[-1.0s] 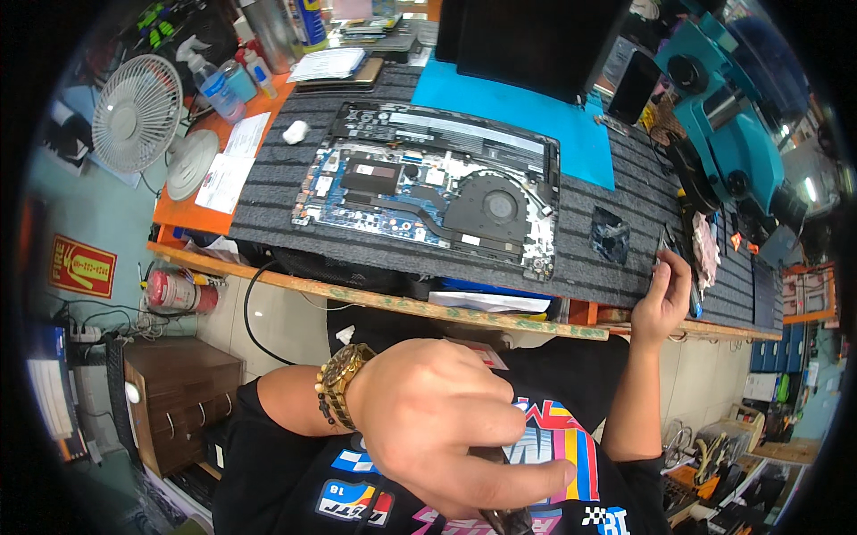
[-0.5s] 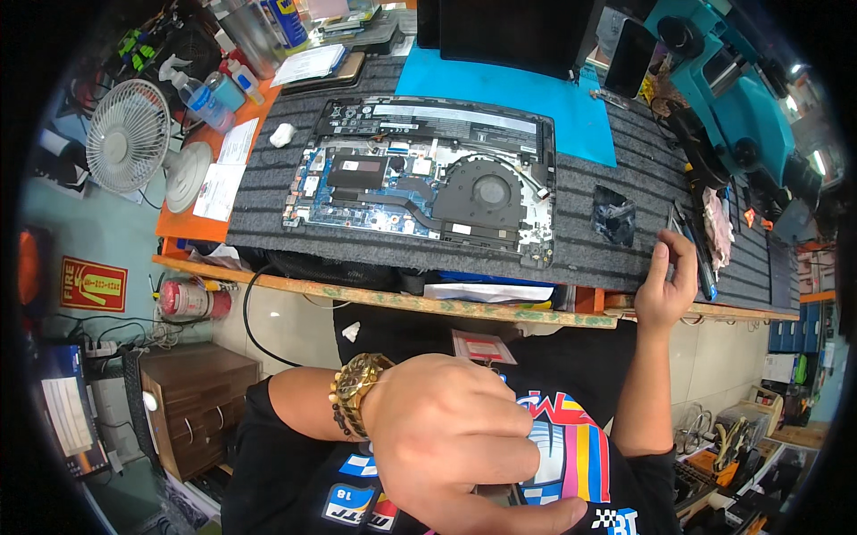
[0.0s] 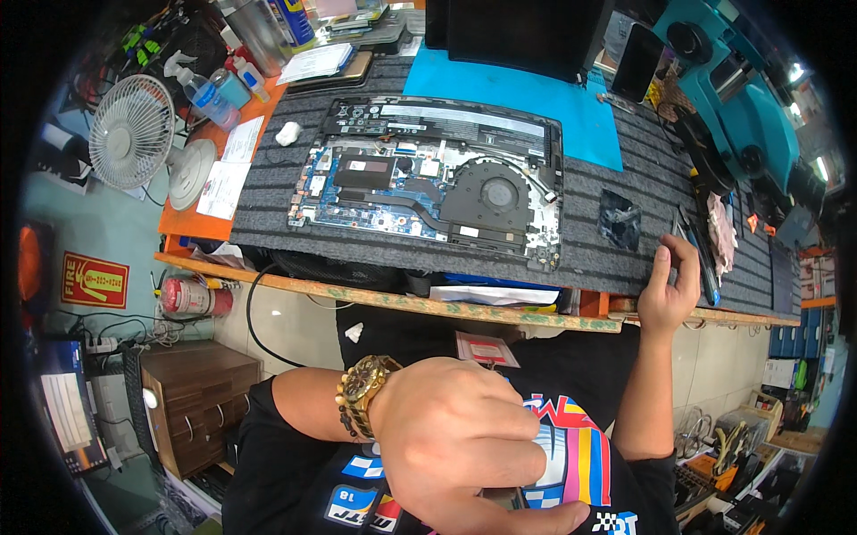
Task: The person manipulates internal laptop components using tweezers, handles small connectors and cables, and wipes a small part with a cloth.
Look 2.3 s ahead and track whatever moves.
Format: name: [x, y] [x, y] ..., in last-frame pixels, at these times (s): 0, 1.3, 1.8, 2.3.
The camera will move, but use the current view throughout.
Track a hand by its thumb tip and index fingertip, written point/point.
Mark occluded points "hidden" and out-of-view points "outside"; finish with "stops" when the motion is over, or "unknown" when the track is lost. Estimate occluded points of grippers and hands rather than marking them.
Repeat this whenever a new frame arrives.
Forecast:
small dark vape-like device: [502, 498] [479, 484] [271, 192] [252, 107]
left hand: [545, 488]/[545, 480] [518, 494]/[551, 488] [273, 200]/[307, 172] [246, 82]/[256, 86]

